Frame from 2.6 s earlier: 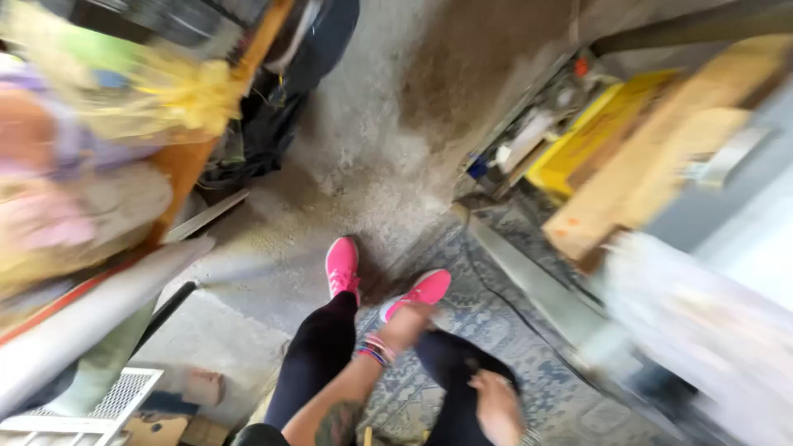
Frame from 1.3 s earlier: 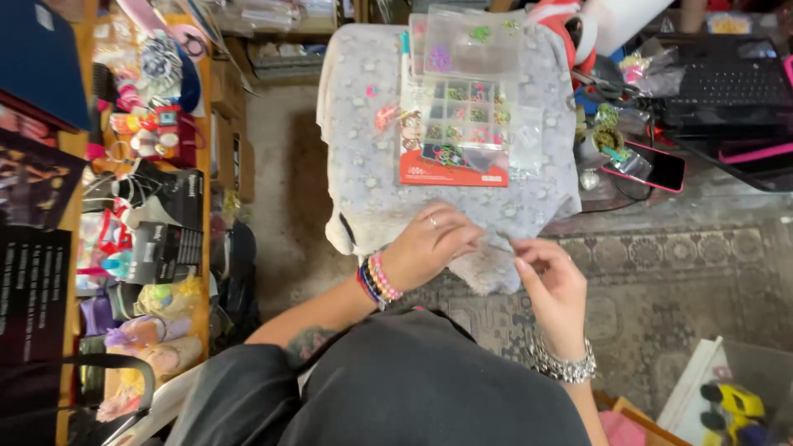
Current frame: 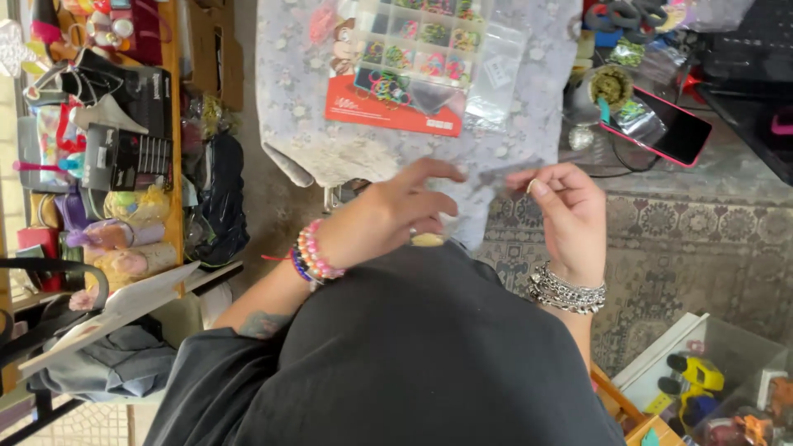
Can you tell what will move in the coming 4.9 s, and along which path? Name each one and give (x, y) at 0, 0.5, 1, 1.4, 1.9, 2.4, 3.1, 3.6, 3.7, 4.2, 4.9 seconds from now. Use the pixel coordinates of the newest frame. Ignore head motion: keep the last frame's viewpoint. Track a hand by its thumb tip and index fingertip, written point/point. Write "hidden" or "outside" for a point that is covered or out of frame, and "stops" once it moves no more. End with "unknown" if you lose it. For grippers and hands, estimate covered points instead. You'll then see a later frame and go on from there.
small clear bag of tan rubber bands: (428, 237) (344, 252) (276, 266) (224, 277) (209, 267) hidden hidden hidden hidden hidden (423, 159)
tan rubber band: (533, 186) (380, 182) (273, 190) (187, 227) (173, 218) (145, 229) (122, 256) (122, 250) (140, 237) (267, 165) (449, 159)
left hand: (447, 222)/(452, 214) (362, 240)/(368, 209) (254, 258)/(239, 246) (225, 270)/(197, 232) (207, 257)/(182, 220) (166, 264)/(149, 236) (142, 298)/(123, 261) (137, 299)/(121, 258) (143, 298)/(143, 247) (253, 204)/(256, 176) (419, 146)/(415, 140)
right hand: (535, 180)/(536, 185) (378, 182)/(387, 179) (269, 188)/(279, 186) (183, 226)/(194, 221) (167, 218)/(175, 217) (196, 186)/(164, 182) (169, 228)/(169, 229) (186, 137)/(121, 125) (162, 163)/(153, 160) (277, 166)/(278, 161) (458, 156)/(452, 162)

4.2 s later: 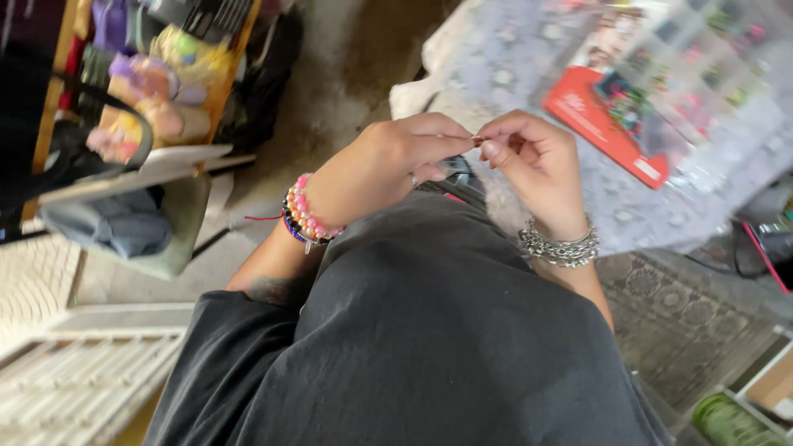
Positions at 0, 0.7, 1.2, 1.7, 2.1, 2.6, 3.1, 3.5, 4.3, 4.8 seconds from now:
small clear bag of tan rubber bands: hidden (649, 215) (659, 214) (668, 228) (659, 228) (676, 237) (682, 231) (685, 228) (658, 234) (644, 237)
tan rubber band: (477, 140) (663, 221) (664, 215) (677, 224) (665, 222) (683, 230) (677, 232) hidden hidden hidden
left hand: (440, 174)/(473, 152) (671, 208)/(672, 201) (678, 213)/(693, 209) (677, 219)/(687, 219) (671, 220)/(677, 222) (672, 226)/(661, 229) (681, 243)/(670, 237) (669, 227)/(652, 231) (639, 251)/(642, 249) (675, 84)/(672, 78)
right hand: (482, 143)/(482, 138) (680, 226)/(659, 224) (682, 222)/(662, 214) (696, 229)/(679, 226) (683, 228)/(669, 225) (701, 234)/(687, 234) (675, 230)/(678, 231) (687, 233)/(680, 228) (569, 238)/(567, 226) (620, 215)/(619, 236)

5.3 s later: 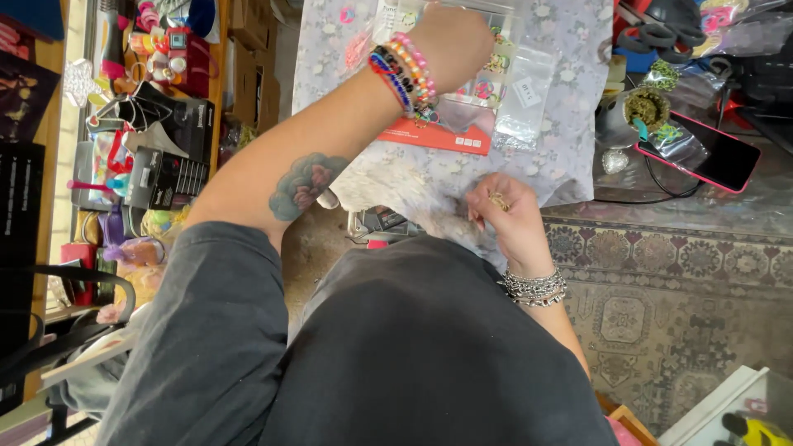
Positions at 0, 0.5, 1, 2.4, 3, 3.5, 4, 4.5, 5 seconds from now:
small clear bag of tan rubber bands: (498, 199) (497, 199) (489, 193) (477, 200) (474, 202) (474, 202) (480, 200) (472, 205) (466, 205)
tan rubber band: hidden hidden (426, 78) (410, 105) hidden hidden hidden (433, 135) hidden
left hand: (456, 53)/(463, 66) (452, 62)/(454, 68) (414, 77)/(419, 75) (397, 112)/(408, 102) (374, 106)/(382, 112) (400, 100)/(402, 104) (395, 88)/(397, 92) (409, 127)/(422, 135) (451, 173)/(459, 175)
right hand: (469, 192)/(479, 205) (470, 190)/(478, 202) (461, 182)/(472, 196) (448, 192)/(460, 202) (445, 193)/(458, 205) (445, 194)/(460, 205) (451, 190)/(465, 202) (439, 198)/(454, 209) (432, 201)/(456, 211)

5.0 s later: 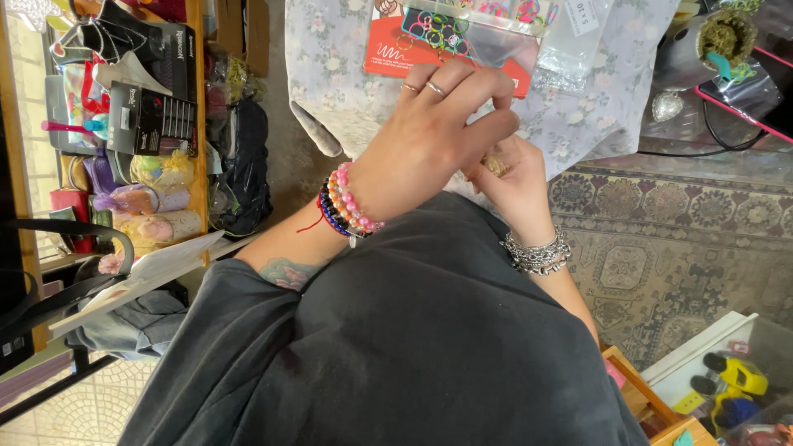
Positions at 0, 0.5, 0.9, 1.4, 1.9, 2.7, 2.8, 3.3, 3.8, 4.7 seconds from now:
small clear bag of tan rubber bands: (494, 161) (493, 164) (491, 164) (490, 163) (495, 164) (493, 160) (494, 161) (499, 174) (528, 182) (515, 167)
left hand: (486, 126)/(497, 129) (400, 53)/(411, 49) (410, 50)/(412, 54) (413, 50)/(416, 44) (413, 21)/(417, 32) (476, 132)/(494, 133) (484, 130)/(496, 132) (522, 110)/(505, 114) (497, 115)/(505, 92) outside
right hand: (455, 156)/(482, 168) (455, 160)/(471, 170) (453, 158)/(471, 170) (454, 157)/(472, 169) (458, 157)/(474, 168) (459, 162)/(476, 166) (462, 166)/(475, 173) (575, 141)/(466, 183) (493, 182)/(503, 187) (487, 155)/(497, 174)

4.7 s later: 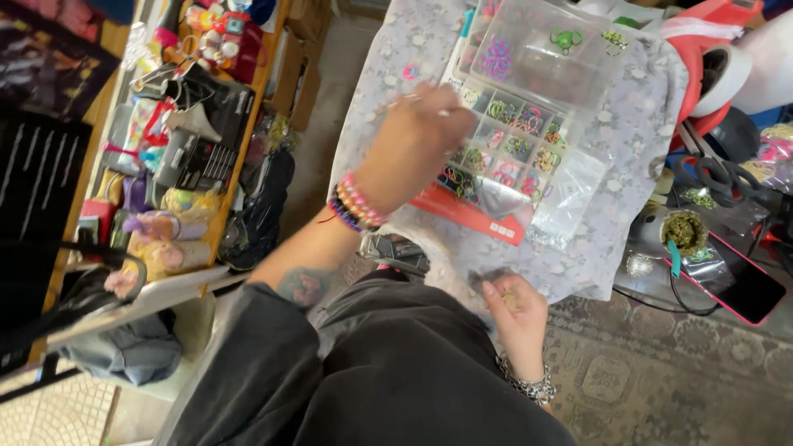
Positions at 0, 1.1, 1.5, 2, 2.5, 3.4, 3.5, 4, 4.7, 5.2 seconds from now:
small clear bag of tan rubber bands: (509, 299) (504, 296) (511, 295) (503, 290) (501, 295) (498, 298) (497, 298) (498, 296) (507, 310) (538, 397)
left hand: (462, 134)/(461, 134) (497, 112)/(491, 125) (482, 90)/(482, 106) (434, 189)/(427, 189) (417, 178)/(422, 186) (433, 176)/(433, 175) (436, 174)/(435, 175) (436, 173)/(446, 181) (510, 307)/(517, 301) (540, 386)/(557, 389)
right hand: (487, 283)/(493, 300) (481, 279)/(488, 296) (487, 281)/(493, 294) (477, 277)/(488, 292) (476, 282)/(485, 295) (472, 283)/(480, 296) (471, 282)/(479, 295) (474, 281)/(483, 298) (494, 297)/(503, 299) (536, 375)/(537, 379)

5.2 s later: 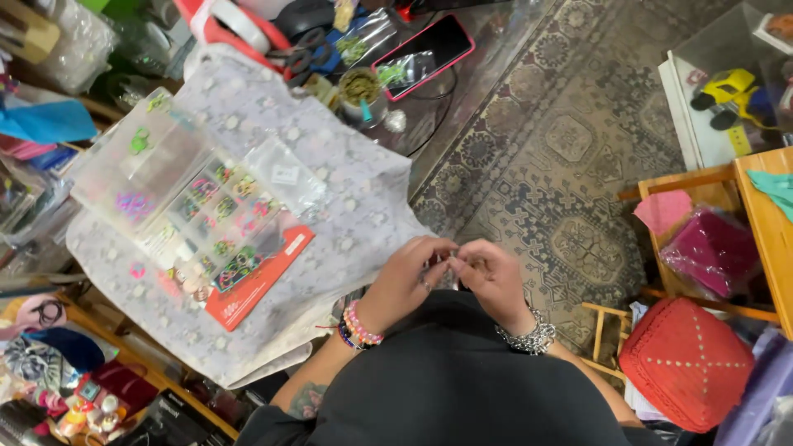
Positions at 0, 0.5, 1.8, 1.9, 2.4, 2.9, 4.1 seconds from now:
small clear bag of tan rubber bands: (466, 264) (627, 210) outside outside outside outside outside
left hand: (451, 262)/(457, 248) (620, 197)/(624, 193) outside outside outside outside outside
right hand: (451, 255)/(458, 255) (600, 199)/(605, 200) outside outside outside outside outside

